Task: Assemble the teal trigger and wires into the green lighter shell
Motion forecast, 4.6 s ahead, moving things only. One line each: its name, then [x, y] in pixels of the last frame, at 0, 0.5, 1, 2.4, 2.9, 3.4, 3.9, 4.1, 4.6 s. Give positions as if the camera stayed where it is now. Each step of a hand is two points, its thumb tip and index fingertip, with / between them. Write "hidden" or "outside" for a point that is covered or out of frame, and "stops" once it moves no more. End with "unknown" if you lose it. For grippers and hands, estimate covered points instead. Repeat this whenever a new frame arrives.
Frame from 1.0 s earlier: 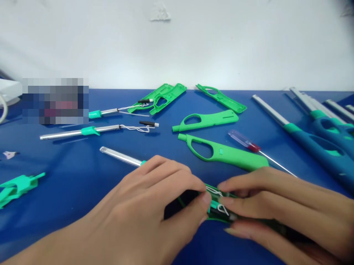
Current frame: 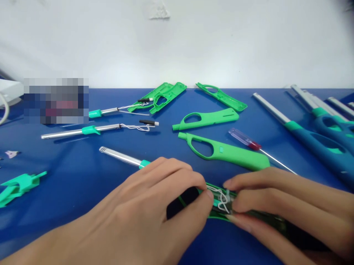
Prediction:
left hand: [182, 202]/[206, 206] [196, 211]/[203, 220] [190, 206]/[205, 214] [196, 204]/[212, 210] [200, 197]/[207, 207] [199, 196]/[204, 203] [194, 201]/[210, 213] [207, 200]/[204, 200] [184, 192]/[207, 218]
right hand: [237, 206]/[227, 205] [236, 211]/[226, 208] [237, 208]/[224, 201] [201, 251]/[202, 211] [236, 216]/[231, 217] [193, 254]/[193, 208] [210, 260]/[200, 209] [231, 233]/[223, 209] [241, 224]/[221, 204]

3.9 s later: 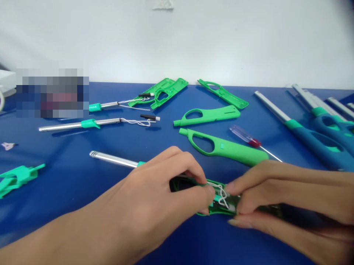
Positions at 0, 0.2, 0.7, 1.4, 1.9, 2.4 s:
open green lighter shell with metal barrel and wires: [218, 198] [218, 197] [217, 197] [223, 209] [219, 209] [220, 203]
teal trigger: [216, 198] [217, 198] [216, 198] [213, 208] hidden hidden
left hand: [194, 196]/[210, 206] [207, 194]/[204, 195] [185, 186]/[207, 211] [209, 206]/[221, 191] [200, 210]/[233, 169] [196, 190]/[233, 160]
right hand: [210, 251]/[201, 203] [230, 226]/[223, 202] [241, 217]/[221, 198] [243, 215]/[213, 197] unknown

